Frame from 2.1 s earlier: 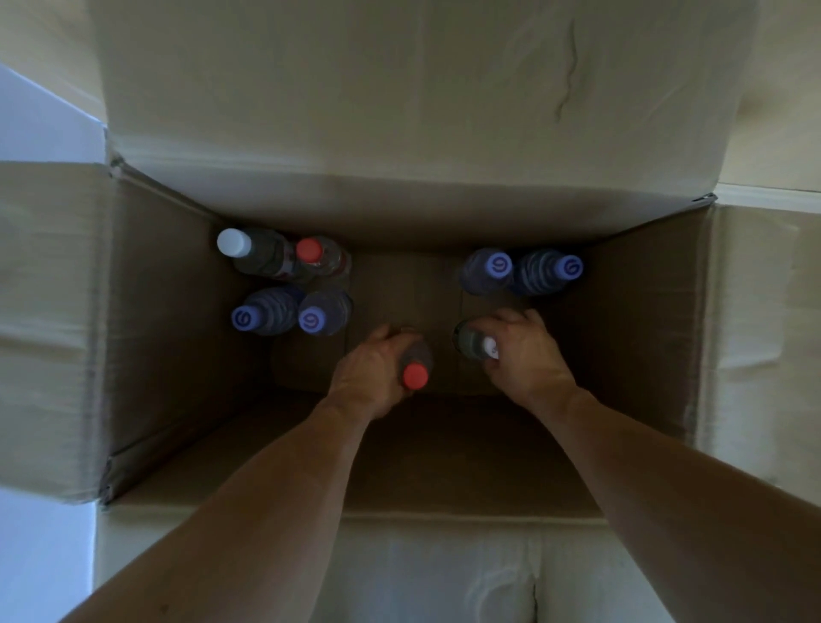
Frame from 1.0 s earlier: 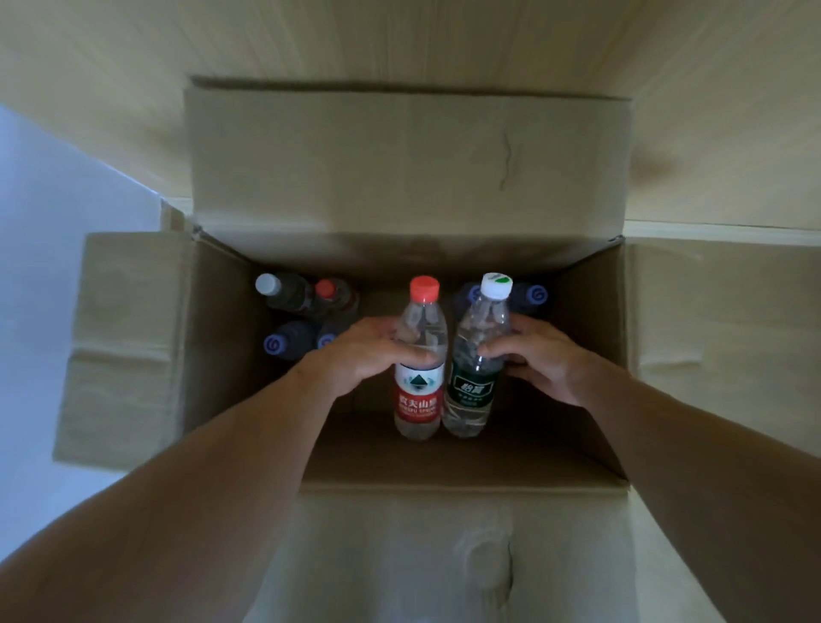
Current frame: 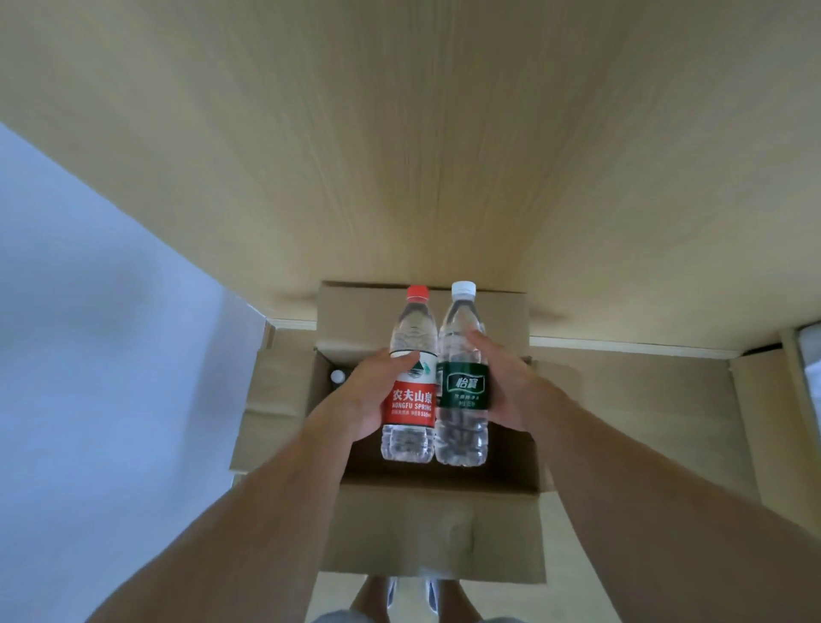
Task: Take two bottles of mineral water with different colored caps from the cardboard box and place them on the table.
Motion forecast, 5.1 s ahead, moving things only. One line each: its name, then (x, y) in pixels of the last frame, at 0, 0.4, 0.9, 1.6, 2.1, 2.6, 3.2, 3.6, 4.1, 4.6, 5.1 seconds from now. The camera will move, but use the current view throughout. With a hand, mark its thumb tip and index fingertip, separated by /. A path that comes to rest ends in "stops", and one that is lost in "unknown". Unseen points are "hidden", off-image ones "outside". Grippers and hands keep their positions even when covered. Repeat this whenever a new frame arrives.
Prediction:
red-capped water bottle with red label: (412, 378) (439, 314) (535, 308) outside hidden hidden hidden hidden hidden hidden hidden
white-capped water bottle with green label: (462, 378) (510, 322) (625, 337) outside hidden hidden hidden hidden hidden hidden hidden
left hand: (418, 358)/(417, 360) (456, 297)/(448, 295) (574, 308)/(548, 278) outside unknown
right hand: (454, 327)/(438, 353) (491, 288)/(480, 304) (622, 287)/(611, 296) outside unknown

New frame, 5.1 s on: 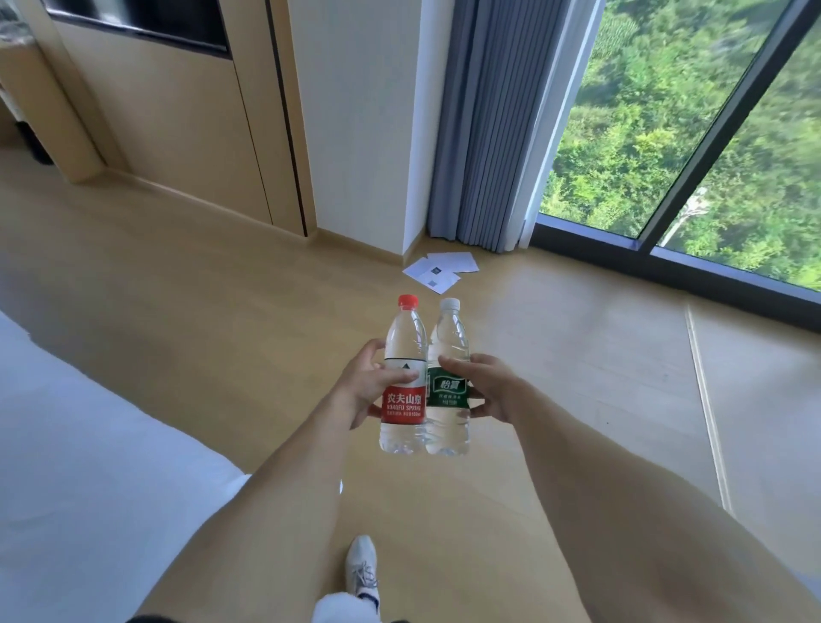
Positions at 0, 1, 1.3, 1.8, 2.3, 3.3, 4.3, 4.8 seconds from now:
red-capped water bottle with red label: (404, 378) (253, 223) (233, 199) (184, 182) (113, 144) (40, 110) outside outside
white-capped water bottle with green label: (448, 379) (283, 214) (262, 190) (210, 174) (141, 140) (65, 110) outside outside
left hand: (417, 377)/(401, 347) (262, 215)/(243, 211) (240, 190)/(218, 190) (190, 175)/(167, 170) (119, 138)/(97, 131) (44, 104)/(23, 102) outside outside
right hand: (433, 361)/(442, 369) (274, 210)/(276, 215) (252, 186)/(253, 191) (200, 168)/(202, 174) (129, 133)/(133, 136) (54, 104)/(59, 110) outside outside

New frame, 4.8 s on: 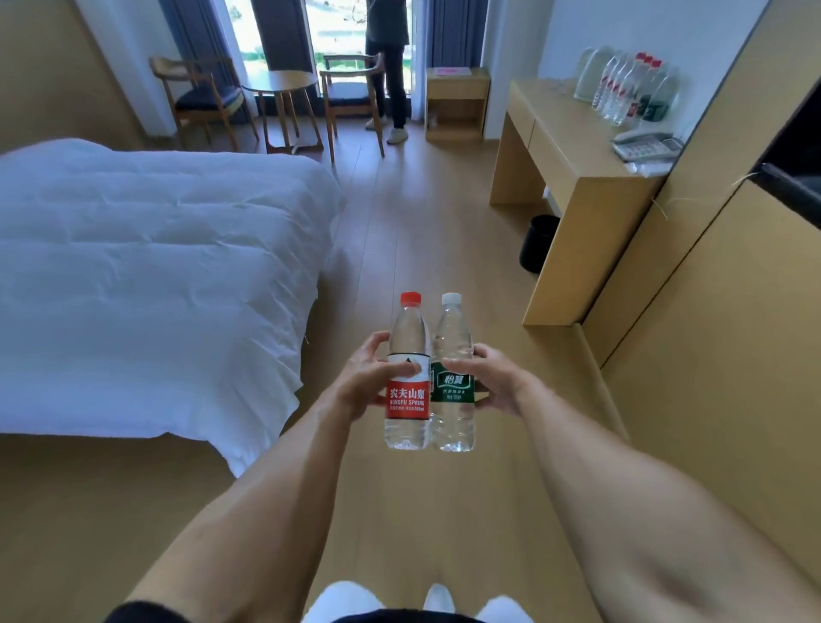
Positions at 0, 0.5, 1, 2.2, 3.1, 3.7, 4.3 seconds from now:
red-capped water bottle with red label: (408, 374) (424, 288) (425, 213) (450, 135) (528, 101) (593, 94) (612, 98)
white-capped water bottle with green label: (452, 375) (458, 291) (450, 214) (468, 140) (539, 107) (602, 101) (619, 105)
left hand: (417, 374)/(398, 339) (431, 284)/(418, 264) (429, 208)/(425, 197) (454, 131)/(450, 125) (531, 97)/(538, 92) (588, 96)/(600, 90) (604, 104)/(626, 89)
right hand: (440, 367)/(448, 359) (447, 282)/(456, 281) (443, 205)/(452, 207) (464, 131)/(468, 138) (537, 99)/(544, 106) (595, 97)/(613, 99) (607, 108)/(631, 102)

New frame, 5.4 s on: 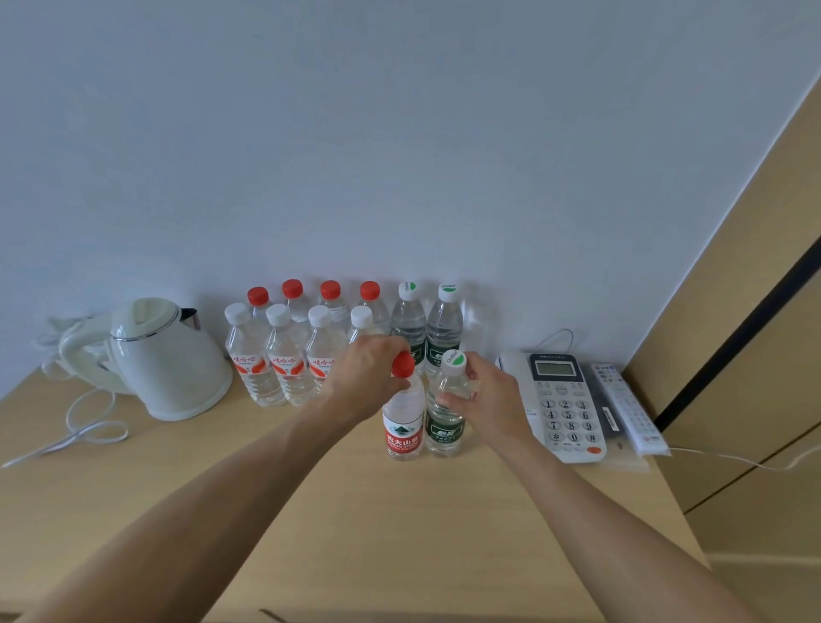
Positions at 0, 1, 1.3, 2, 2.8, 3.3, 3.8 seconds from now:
red-capped water bottle with red label: (404, 411) (404, 369) stops
white-capped water bottle with green label: (448, 406) (450, 406) (449, 406) (446, 405) (437, 366) stops
left hand: (409, 380)/(403, 355) (396, 329)/(399, 319) (395, 323)/(396, 311) (374, 321)/(399, 311) (378, 328)/(404, 310) (370, 334)/(402, 308) (373, 337)/(402, 308)
right hand: (437, 400)/(450, 371) (439, 400)/(452, 368) (441, 400)/(452, 368) (447, 390)/(452, 365) (439, 352)/(443, 324) (440, 348)/(446, 323) (441, 349)/(449, 330)

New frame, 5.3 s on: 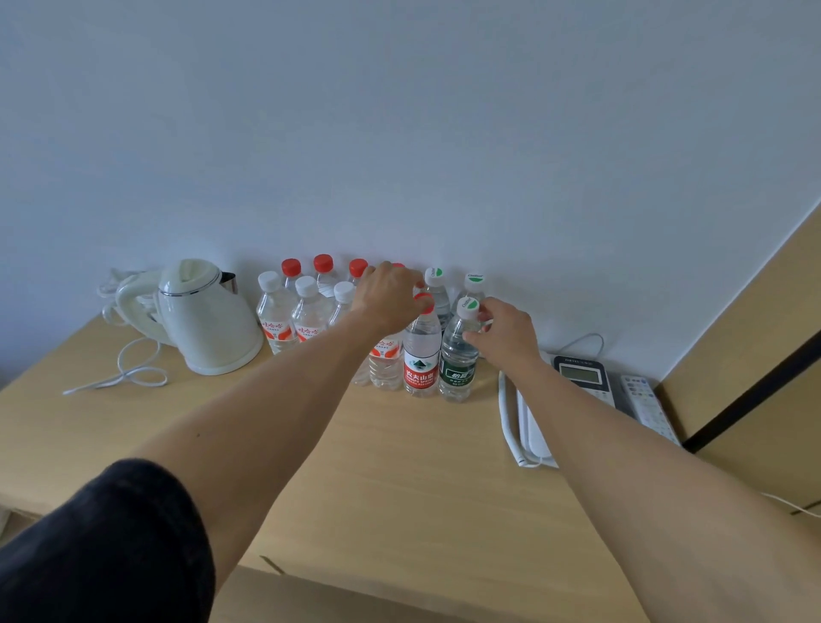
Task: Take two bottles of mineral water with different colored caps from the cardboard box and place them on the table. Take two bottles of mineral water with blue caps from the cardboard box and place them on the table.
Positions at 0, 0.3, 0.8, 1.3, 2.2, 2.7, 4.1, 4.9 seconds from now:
left hand: (429, 291)/(417, 283) (396, 257)/(383, 255) (473, 267)/(467, 248) (675, 429)/(678, 395) unknown
right hand: (466, 333)/(473, 311) (479, 294)/(486, 290) (528, 282)/(551, 274) (722, 489)/(746, 494) unknown

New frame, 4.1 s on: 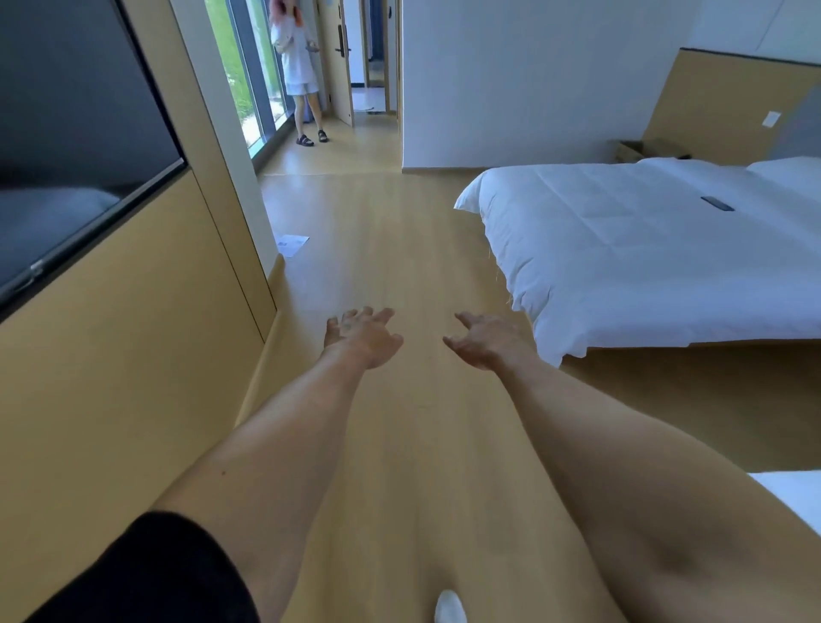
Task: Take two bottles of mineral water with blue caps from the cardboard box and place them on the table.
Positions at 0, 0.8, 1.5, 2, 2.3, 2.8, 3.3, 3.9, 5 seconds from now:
left hand: (398, 333)/(389, 308) (416, 215)/(410, 206) (399, 172)/(396, 168) (397, 148)/(392, 145) (405, 145)/(400, 143) (407, 132)/(403, 131) (399, 121)/(397, 122) (397, 107)/(394, 107) (428, 94)/(431, 94)
right hand: (446, 333)/(460, 313) (446, 222)/(455, 214) (424, 173)/(434, 169) (417, 153)/(424, 151) (420, 150)/(426, 149) (421, 136)/(427, 136) (416, 120)/(423, 121) (411, 112)/(417, 113) (438, 97)/(444, 99)

